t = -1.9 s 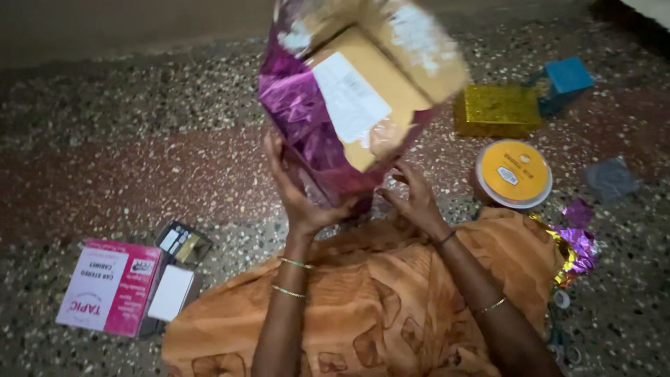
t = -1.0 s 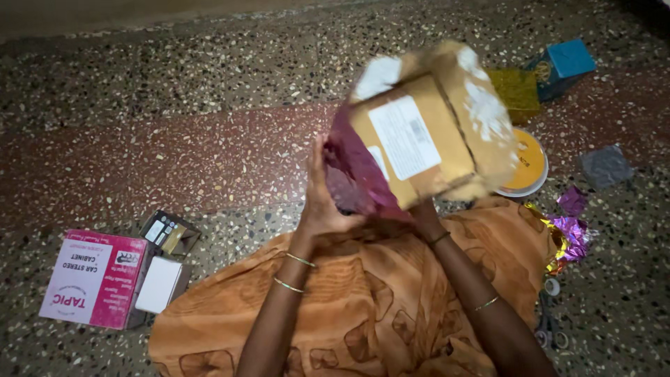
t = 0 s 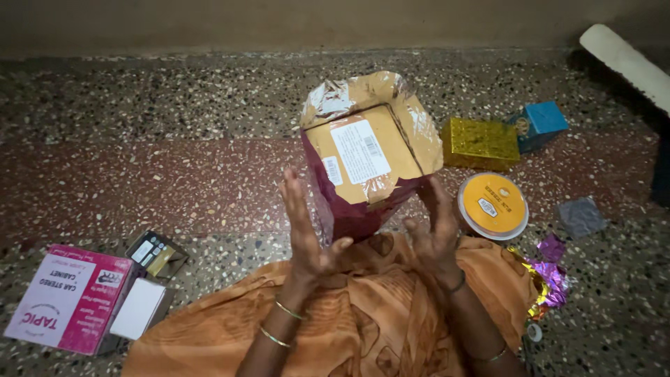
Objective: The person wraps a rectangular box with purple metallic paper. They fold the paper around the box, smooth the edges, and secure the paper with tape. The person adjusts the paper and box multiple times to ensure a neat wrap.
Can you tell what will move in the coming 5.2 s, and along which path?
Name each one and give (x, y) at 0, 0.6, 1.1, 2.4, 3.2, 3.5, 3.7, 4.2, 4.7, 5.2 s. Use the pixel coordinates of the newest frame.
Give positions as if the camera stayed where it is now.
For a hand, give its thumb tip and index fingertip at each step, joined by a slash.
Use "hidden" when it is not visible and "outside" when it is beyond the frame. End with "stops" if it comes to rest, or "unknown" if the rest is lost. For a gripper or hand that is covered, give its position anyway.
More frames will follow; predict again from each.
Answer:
left hand: (354, 238)/(296, 183) (360, 209)/(325, 180) (354, 199)/(324, 191) (366, 205)/(359, 206) (373, 216)/(375, 206) (377, 221)/(381, 208) (378, 220)/(381, 208) (370, 222)/(378, 200) (371, 220)/(371, 205) (368, 220)/(370, 204)
right hand: (407, 217)/(433, 179) (404, 187)/(433, 162) (403, 184)/(419, 173) (408, 193)/(415, 189) (399, 199)/(401, 191) (397, 200)/(398, 191) (394, 202)/(394, 192) (393, 210)/(386, 197) (387, 212)/(392, 191) (405, 207)/(418, 174)

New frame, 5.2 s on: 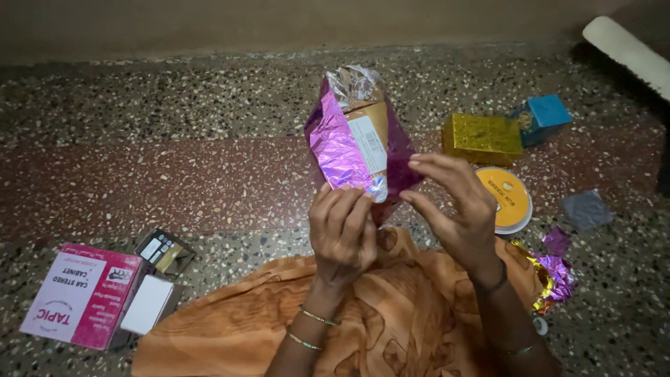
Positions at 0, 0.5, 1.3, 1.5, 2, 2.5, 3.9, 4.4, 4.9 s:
cardboard box in purple metallic wrapping paper: (359, 145) (361, 146) (368, 145) (364, 144) (373, 146) (367, 147) (363, 143) (355, 143) (353, 142)
left hand: (365, 211)/(367, 195) (366, 212)/(368, 195) (364, 213)/(367, 194) (360, 210)/(363, 193) (365, 215)/(370, 198) (379, 219)/(390, 195) (378, 217)/(387, 187) (377, 214)/(386, 188) (383, 217)/(384, 193)
right hand: (401, 197)/(413, 164) (394, 188)/(411, 160) (427, 189)/(451, 139) (429, 202)/(434, 157) (431, 185)/(430, 165) (408, 169)/(417, 150) (425, 160)/(449, 115) (405, 178)/(409, 170) (398, 183)/(400, 176)

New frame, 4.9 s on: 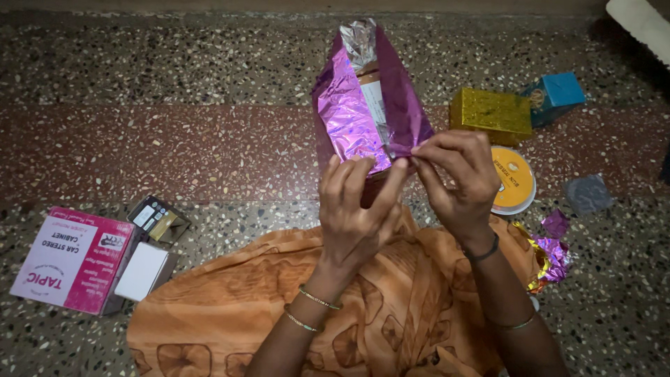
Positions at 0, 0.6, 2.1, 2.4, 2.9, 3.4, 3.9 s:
left hand: (396, 192)/(402, 167) (393, 193)/(402, 166) (387, 193)/(381, 165) (380, 196)/(378, 168) (381, 196)/(381, 163) (382, 191)/(382, 160) (384, 190)/(388, 158)
right hand: (415, 157)/(419, 149) (411, 160)/(416, 153) (412, 181)/(396, 157) (420, 185)/(395, 157) (415, 187)/(392, 158) (404, 192)/(392, 165) (400, 189)/(400, 163)

